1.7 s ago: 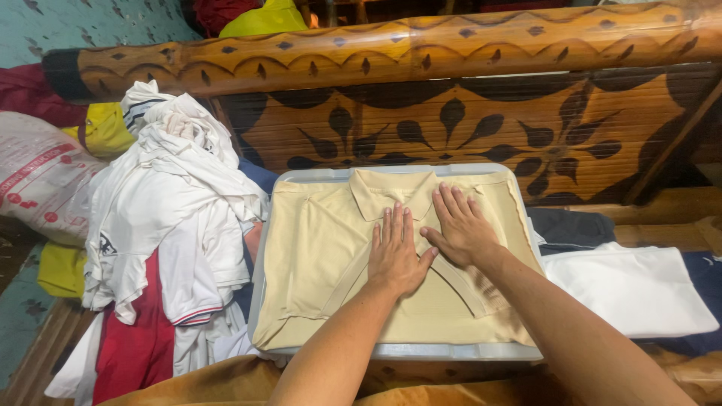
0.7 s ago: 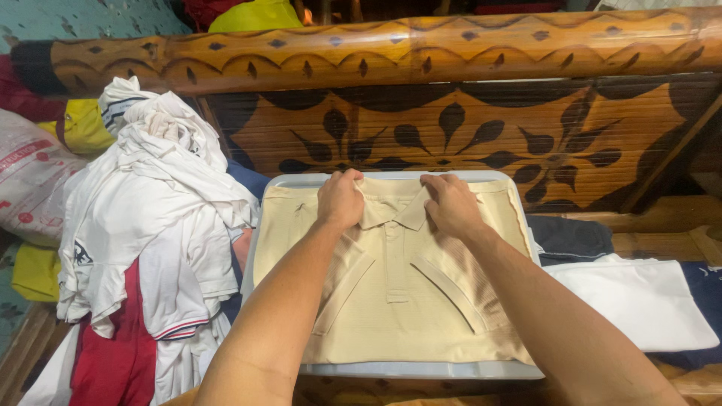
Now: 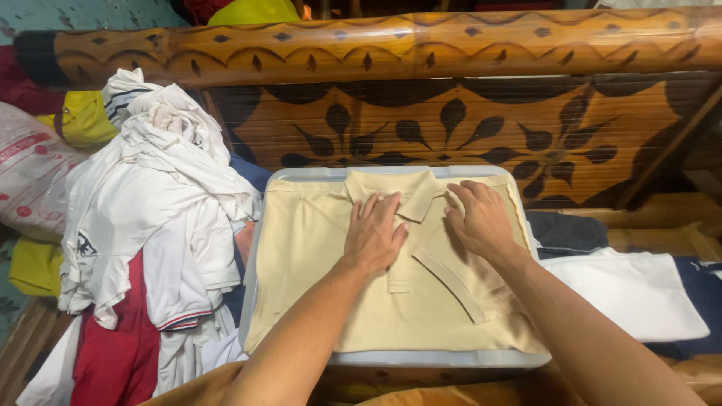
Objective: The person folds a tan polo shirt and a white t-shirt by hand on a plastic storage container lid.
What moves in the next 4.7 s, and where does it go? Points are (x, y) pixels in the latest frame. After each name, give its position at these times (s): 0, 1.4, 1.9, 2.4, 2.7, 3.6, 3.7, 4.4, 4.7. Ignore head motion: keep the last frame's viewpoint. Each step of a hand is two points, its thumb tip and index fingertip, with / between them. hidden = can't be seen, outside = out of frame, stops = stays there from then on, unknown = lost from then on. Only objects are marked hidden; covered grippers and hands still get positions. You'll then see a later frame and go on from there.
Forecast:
tan polo shirt: (393, 266) (395, 278) (386, 279) (389, 272) (415, 278) (353, 266) (346, 263) (338, 258) (339, 264)
left hand: (405, 221)/(395, 192) (554, 363)/(522, 297) (535, 322)/(518, 285) (536, 315)/(520, 278) (568, 325)/(557, 279) (351, 284)/(380, 264) (325, 287)/(347, 266) (259, 329)/(255, 308) (266, 329)/(240, 315)
right hand: (448, 209)/(452, 185) (544, 315)/(545, 288) (533, 253)/(524, 235) (495, 233)/(483, 216) (529, 232)/(513, 209) (360, 196)/(368, 185) (340, 200)/(346, 192) (278, 238)/(282, 199) (292, 249)/(286, 210)

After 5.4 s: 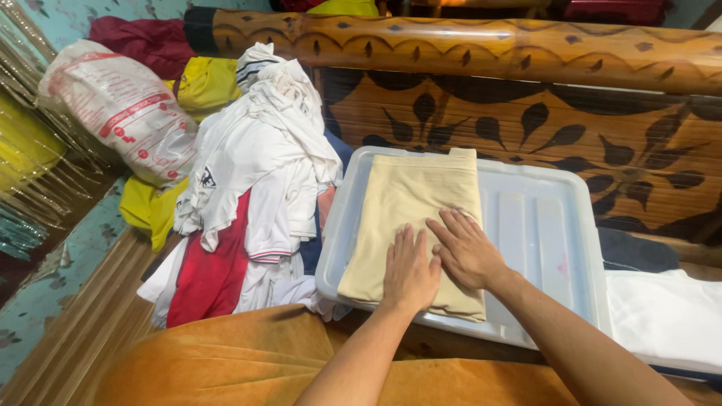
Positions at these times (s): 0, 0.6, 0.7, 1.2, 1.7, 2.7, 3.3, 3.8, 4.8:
tan polo shirt: (417, 231) (417, 231) (417, 231) (417, 231) (423, 230) (493, 221) (492, 225) (490, 227) (497, 229)
left hand: (435, 256)/(424, 229) (452, 277)/(424, 229) (457, 273)/(425, 229) (502, 327)/(480, 262) (494, 331)/(496, 290) (537, 306)/(546, 282) (508, 311)/(518, 269) (516, 290)/(528, 275) (440, 289)/(459, 250)
right hand: (435, 250)/(431, 221) (445, 208)/(447, 181) (446, 212)/(446, 185) (448, 202)/(467, 168) (472, 195)/(486, 182) (536, 211)/(555, 181) (538, 327)/(547, 273) (540, 306)/(568, 283) (571, 313)/(560, 295)

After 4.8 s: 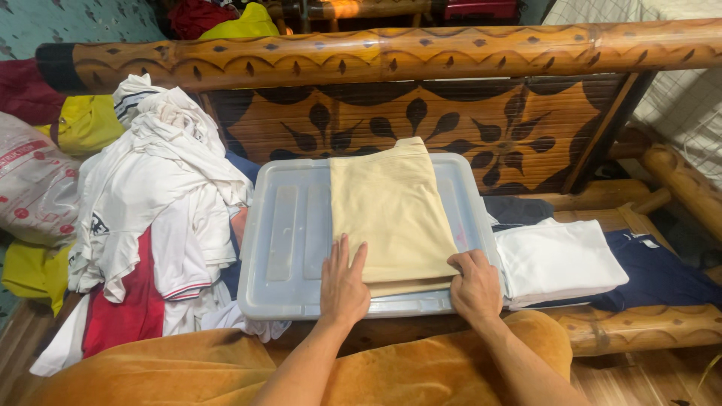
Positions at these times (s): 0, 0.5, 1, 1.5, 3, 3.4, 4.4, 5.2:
tan polo shirt: (390, 217) (391, 218) (391, 219) (388, 217) (398, 254) (396, 232) (402, 219) (397, 209)
left hand: (352, 283)/(363, 243) (344, 291)/(350, 275) (358, 297)/(353, 274) (373, 293)/(352, 258) (329, 313)/(364, 287) (347, 268)/(352, 260) (357, 221)/(355, 215) (352, 200)/(350, 185)
right hand: (462, 275)/(451, 262) (453, 278)/(448, 266) (465, 284)/(449, 262) (455, 250)/(450, 244) (475, 314)/(438, 276) (456, 272)/(445, 254) (448, 217)/(443, 208) (439, 186)/(435, 174)

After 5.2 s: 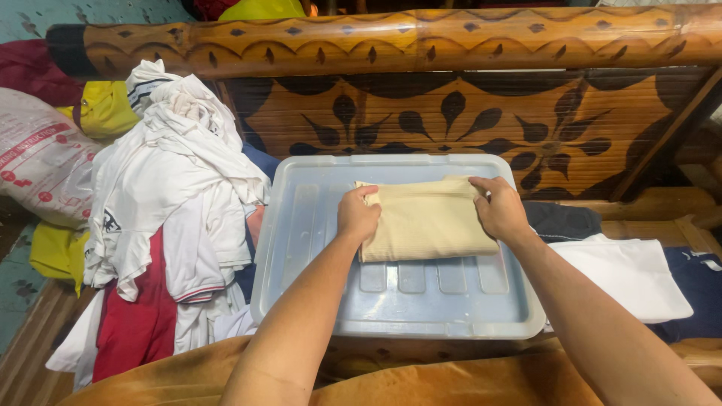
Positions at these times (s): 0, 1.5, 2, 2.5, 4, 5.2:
tan polo shirt: (426, 221) (423, 224) (423, 224) (423, 224) (427, 224) (465, 244)
left hand: (377, 208)/(375, 190) (413, 225)/(372, 197) (443, 235)/(421, 198) (428, 228)/(416, 197) (429, 232)/(408, 198) (415, 246)/(393, 235)
right hand: (476, 197)/(472, 182) (432, 224)/(473, 184) (444, 218)/(470, 185) (462, 219)/(484, 182) (513, 260)/(500, 246) (529, 255)/(518, 247)

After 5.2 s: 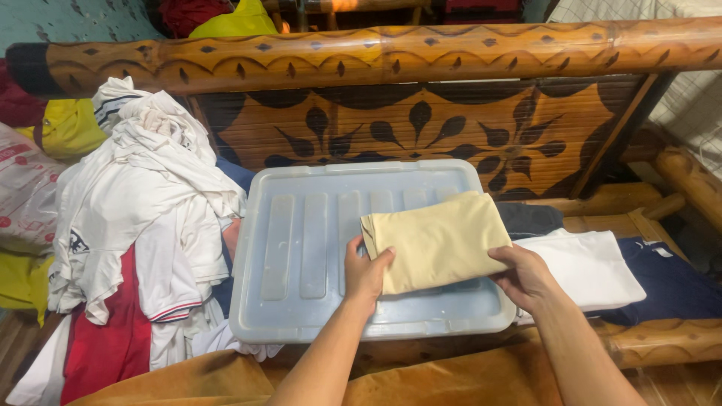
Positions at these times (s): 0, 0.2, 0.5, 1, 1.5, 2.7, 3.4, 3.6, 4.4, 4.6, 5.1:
tan polo shirt: (435, 242) (440, 244) (477, 241) (574, 255) (570, 267) (573, 259) stops
white t-shirt with black print: (126, 205) (126, 205) (126, 205) (126, 205) (126, 205) (126, 205) (126, 205) (126, 205) (126, 205) (91, 198) (61, 200)
left hand: (389, 248)/(368, 239) (402, 261)/(369, 225) (439, 254)/(434, 224) (539, 261)/(544, 221) (546, 277)/(525, 242) (555, 258)/(549, 230) (323, 197)/(319, 170) (269, 205)/(266, 176) (149, 243)/(147, 203) (136, 245)/(135, 207) (127, 244)/(126, 209)
right hand: (495, 249)/(485, 243) (499, 246)/(488, 240) (541, 249)/(532, 235) (655, 261)/(646, 249) (652, 275)/(652, 262) (552, 244)/(567, 215) (397, 217)/(402, 186) (351, 215)/(355, 184) (194, 214)/(201, 185) (179, 205)/(188, 189) (161, 178)/(163, 163)

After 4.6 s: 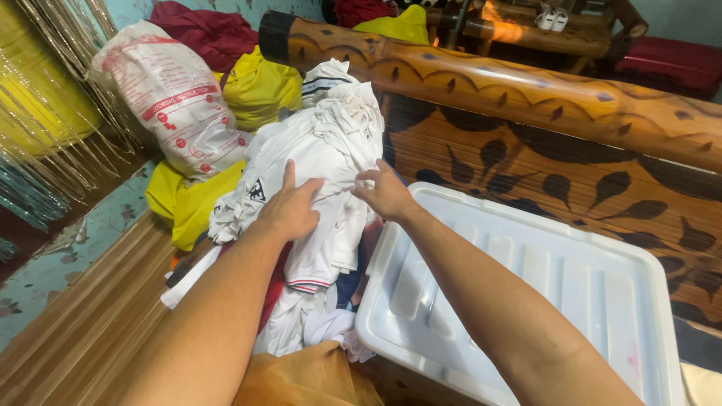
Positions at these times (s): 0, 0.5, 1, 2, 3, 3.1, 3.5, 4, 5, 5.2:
white t-shirt with black print: (302, 164) (287, 159) (340, 167) (547, 329) (587, 347) (571, 339) (566, 333) (543, 329) (574, 345) (604, 356)
left hand: (313, 216)/(320, 180) (308, 213)/(315, 180) (369, 199)/(362, 180) (490, 282)/(491, 242) (449, 225)/(443, 218) (442, 213)/(435, 207) (443, 202)/(440, 201) (474, 228)/(465, 185) (524, 238)/(515, 242) (573, 237)/(568, 244)
right hand: (354, 191)/(361, 177) (358, 163)/(359, 148) (441, 143)/(432, 131) (635, 299)/(641, 271) (563, 352)/(554, 316) (578, 342)/(564, 320) (692, 335)/(668, 323) (568, 353)/(584, 322) (567, 352)/(582, 320) (569, 343)/(586, 311)

